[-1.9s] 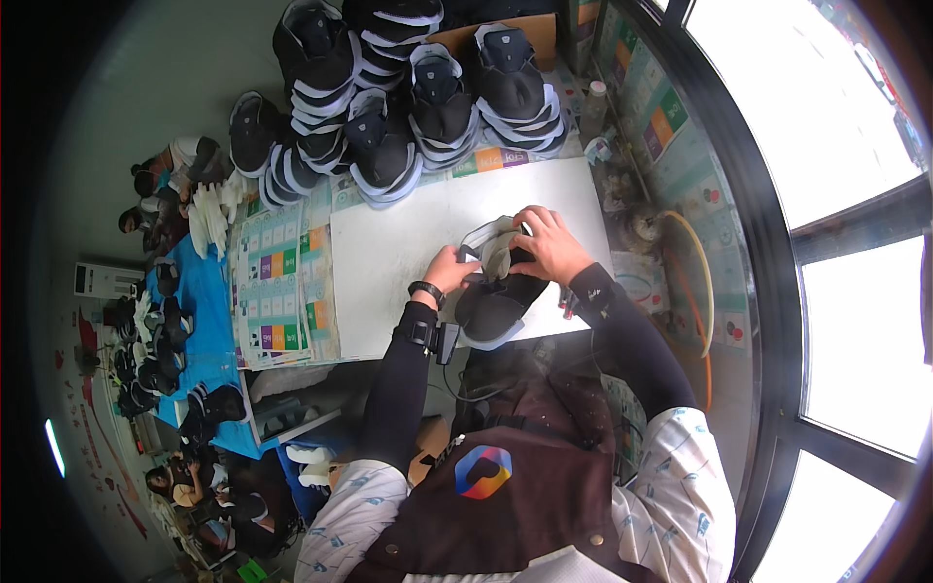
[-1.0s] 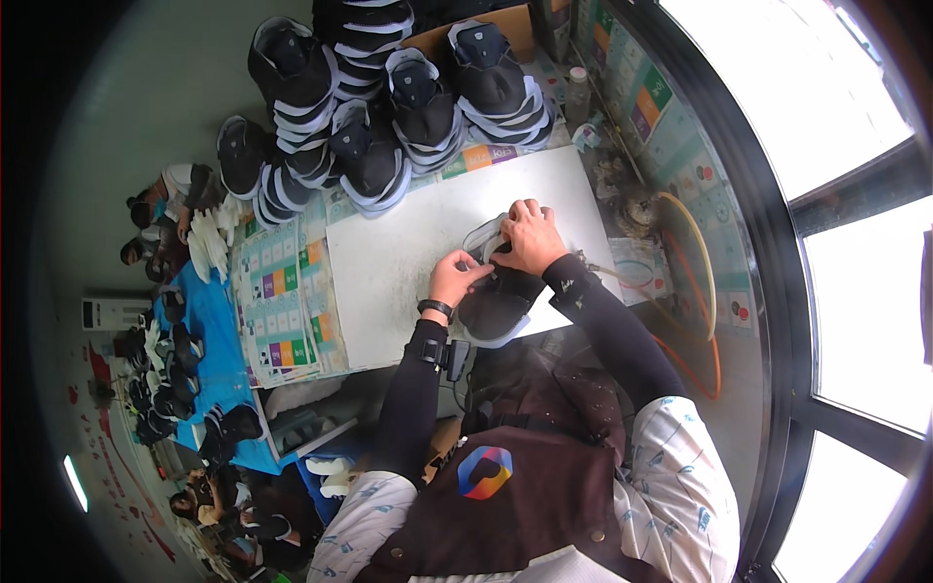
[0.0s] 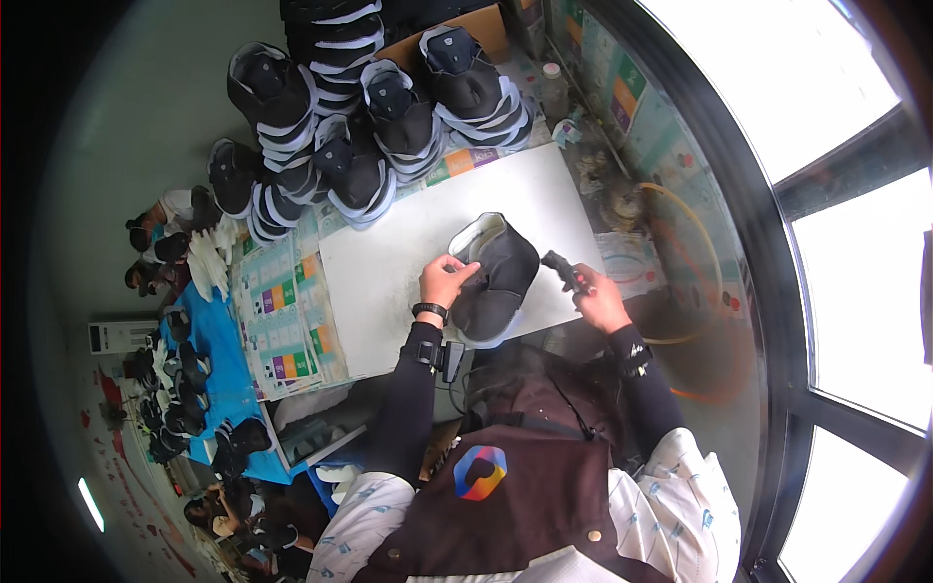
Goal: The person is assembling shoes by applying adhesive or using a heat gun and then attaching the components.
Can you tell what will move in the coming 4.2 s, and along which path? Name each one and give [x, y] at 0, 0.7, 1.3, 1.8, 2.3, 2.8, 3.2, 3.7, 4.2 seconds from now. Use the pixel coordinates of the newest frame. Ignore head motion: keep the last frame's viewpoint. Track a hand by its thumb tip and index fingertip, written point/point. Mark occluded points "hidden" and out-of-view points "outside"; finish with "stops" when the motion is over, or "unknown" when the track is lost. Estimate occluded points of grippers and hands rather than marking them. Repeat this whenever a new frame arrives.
black shoe upper with grey lining: [493, 277] [494, 274] [488, 276] [435, 271] [437, 273] [440, 269] stops
spray gun with hoses: [566, 271] [584, 295] [585, 313] [565, 318] [560, 321] [584, 329] [592, 316] [576, 320] [557, 320]
left hand: [475, 262]/[460, 270] [477, 262]/[461, 270] [468, 263]/[452, 267] [390, 256]/[396, 248] [394, 259]/[401, 250] [394, 257]/[399, 248] [409, 247]/[417, 238] [419, 249]/[429, 244] [411, 253]/[419, 246]
right hand: [576, 292]/[571, 277] [573, 303]/[573, 291] [582, 311]/[578, 299] [547, 331]/[544, 316] [539, 329]/[539, 316] [563, 330]/[561, 320] [564, 321]/[554, 306] [547, 326]/[536, 312] [561, 331]/[556, 319]

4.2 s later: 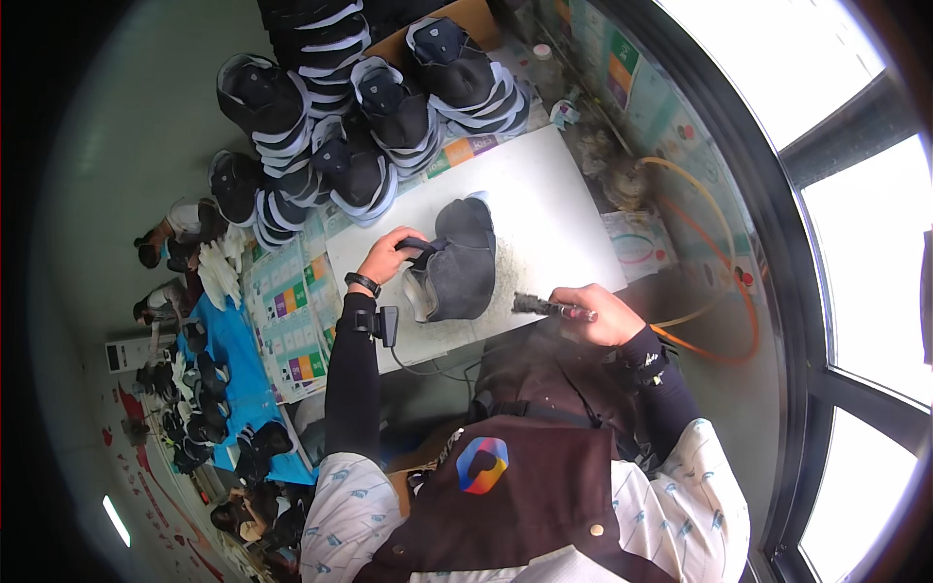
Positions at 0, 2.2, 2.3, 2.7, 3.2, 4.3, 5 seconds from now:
black shoe upper with grey lining: [453, 262] [245, 413] [195, 412] [179, 427] hidden hidden hidden
black shoe upper with grey lining: hidden [314, 561] [314, 561] [314, 561] [314, 561] [359, 581] [315, 523]
left hand: [415, 246]/[423, 238] [224, 400]/[225, 401] [179, 406]/[181, 410] [271, 366]/[268, 360] [494, 507]/[501, 505] [458, 522]/[460, 514] [392, 527]/[389, 515]
right hand: [570, 316]/[565, 303] [492, 295]/[491, 282] [496, 293]/[495, 281] [489, 300]/[485, 292] [393, 337]/[388, 336] [398, 410]/[397, 406] [315, 469]/[293, 467]

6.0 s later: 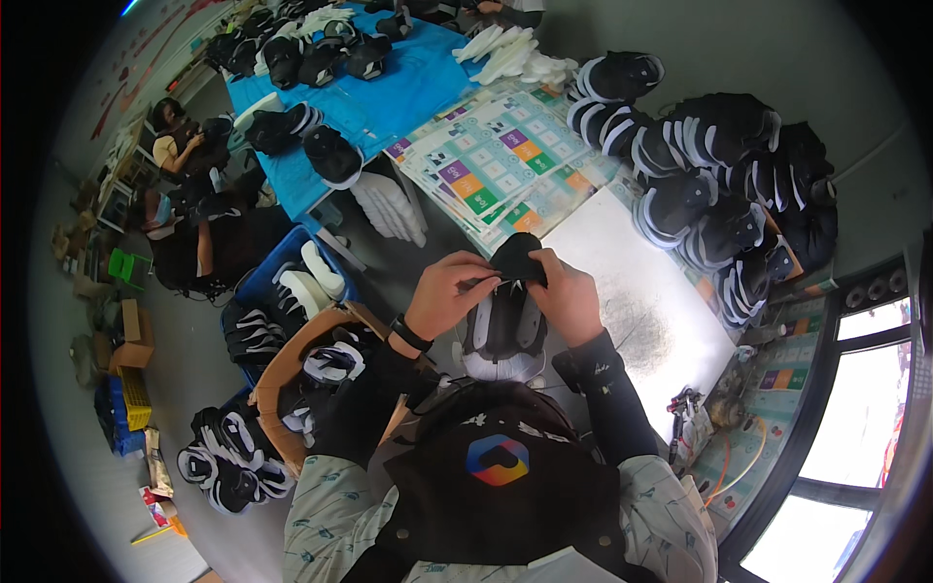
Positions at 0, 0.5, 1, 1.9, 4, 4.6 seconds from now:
black shoe upper with grey lining: [507, 306] [506, 313] [501, 316] [503, 309] [695, 345] [694, 348]
left hand: [493, 279]/[495, 270] [490, 274]/[493, 265] [481, 265]/[478, 264] [489, 252]/[486, 254] [636, 297]/[641, 290] [674, 325]/[665, 304]
right hand: [532, 277]/[538, 254] [526, 285]/[536, 259] [528, 274]/[534, 274] [531, 250]/[537, 254] [665, 381]/[655, 379] [635, 367]/[622, 363]

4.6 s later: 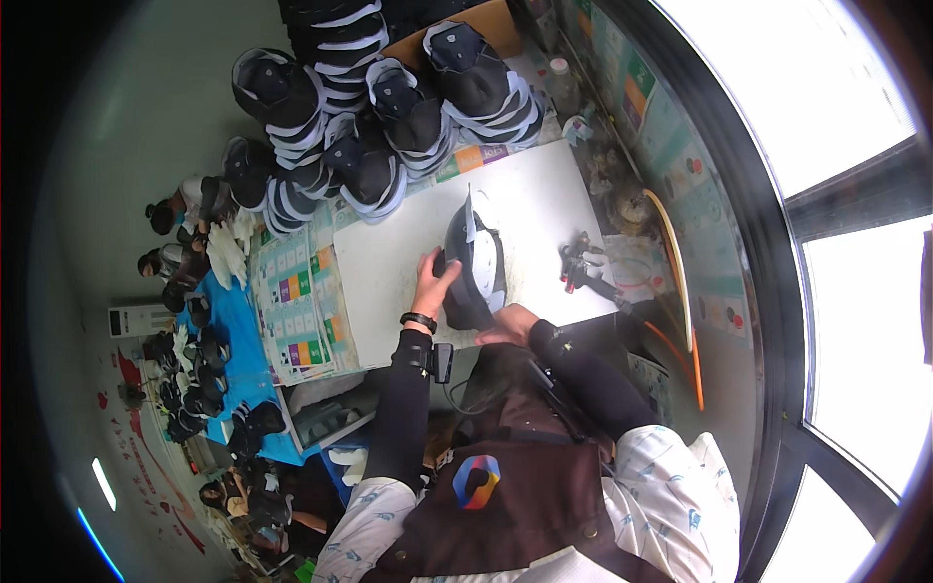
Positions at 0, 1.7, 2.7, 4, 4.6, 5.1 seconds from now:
spray gun with hoses: [583, 270] [530, 289] [523, 302] [530, 316] [553, 302] [527, 292]
left hand: [457, 257]/[444, 243] [471, 266]/[461, 240] [466, 282]/[457, 248] [478, 279]/[463, 245] [471, 212]/[467, 208] [457, 243]/[458, 233]
right hand: [493, 312]/[486, 319] [544, 295]/[535, 284] [540, 309]/[533, 298] [546, 324]/[538, 312] [557, 318]/[556, 305] [540, 303]/[537, 290]

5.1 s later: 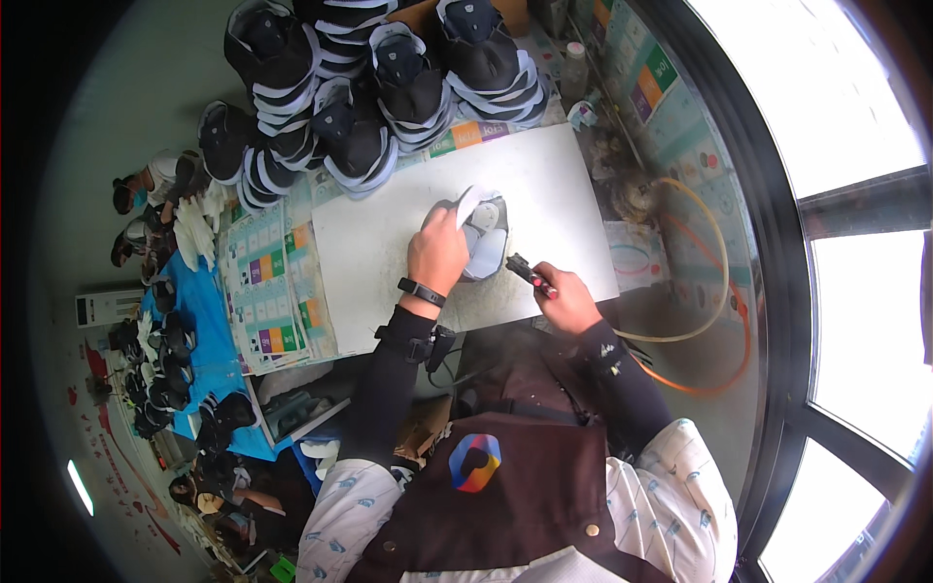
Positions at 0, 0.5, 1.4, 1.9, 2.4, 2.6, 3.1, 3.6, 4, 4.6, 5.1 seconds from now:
spray gun with hoses: [531, 274] [527, 272] [530, 282] [515, 286] [525, 281] [516, 296] [532, 275] [536, 252] [529, 253] [525, 272] [531, 270]
black shoe upper with grey lining: [475, 236] [468, 251] [465, 260] [457, 281] [456, 288] [454, 288] [447, 277] [475, 247] stops
left hand: [459, 220]/[459, 210] [462, 255]/[462, 238] [468, 266]/[459, 262] [446, 298]/[428, 301] [444, 309]/[427, 317] [444, 303]/[428, 312] [414, 291]/[405, 297] [437, 276]/[429, 283] stops
right hand: [543, 286]/[538, 272] [539, 283]/[533, 271] [540, 289]/[535, 282] [527, 290]/[523, 283] [531, 291]/[526, 281] [527, 303]/[520, 293] [537, 299]/[532, 288] [537, 271]/[538, 259] [529, 272]/[530, 259] [530, 290]/[528, 281] [536, 286]/[533, 278]

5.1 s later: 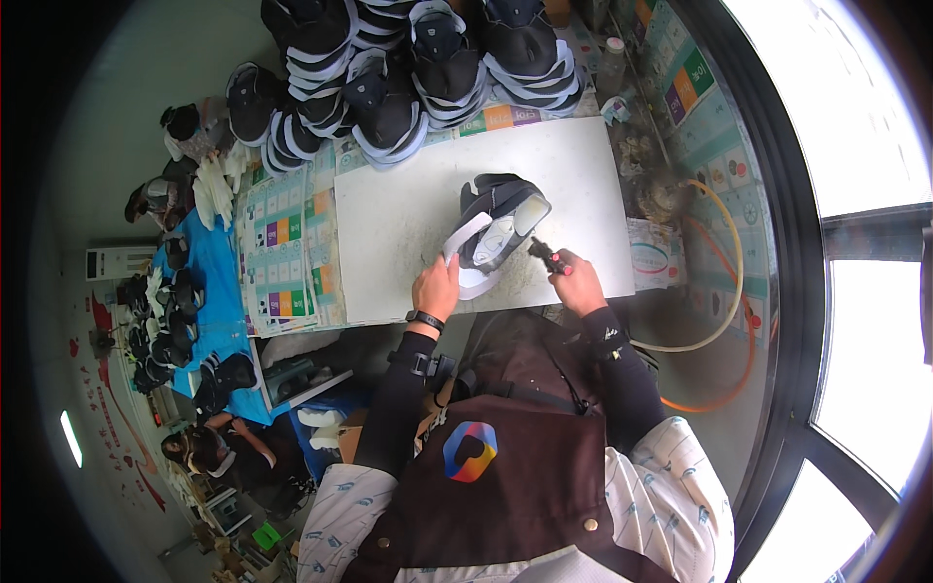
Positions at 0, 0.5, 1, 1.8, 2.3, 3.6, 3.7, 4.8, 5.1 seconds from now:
spray gun with hoses: [550, 258] [548, 262] [535, 270] [589, 270] [594, 260] [552, 272] [549, 270] [539, 284] [577, 268]
black shoe upper with grey lining: [496, 227] [495, 230] [494, 231] [491, 239] [363, 230] [495, 207] [494, 205] [488, 200] [488, 170]
left hand: [456, 253]/[447, 259] [457, 253]/[448, 263] [455, 257]/[446, 261] [472, 187]/[463, 215] [355, 217]/[357, 212] [529, 208]/[523, 201] [532, 207]/[526, 200] [521, 205]/[517, 196] [491, 189]/[496, 183]
right hand: [553, 274]/[551, 267] [551, 275]/[551, 266] [541, 285]/[540, 277] [592, 291]/[591, 281] [594, 281]/[592, 267] [563, 285]/[560, 272] [560, 283]/[558, 270] [548, 297]/[545, 286] [577, 290]/[574, 275]

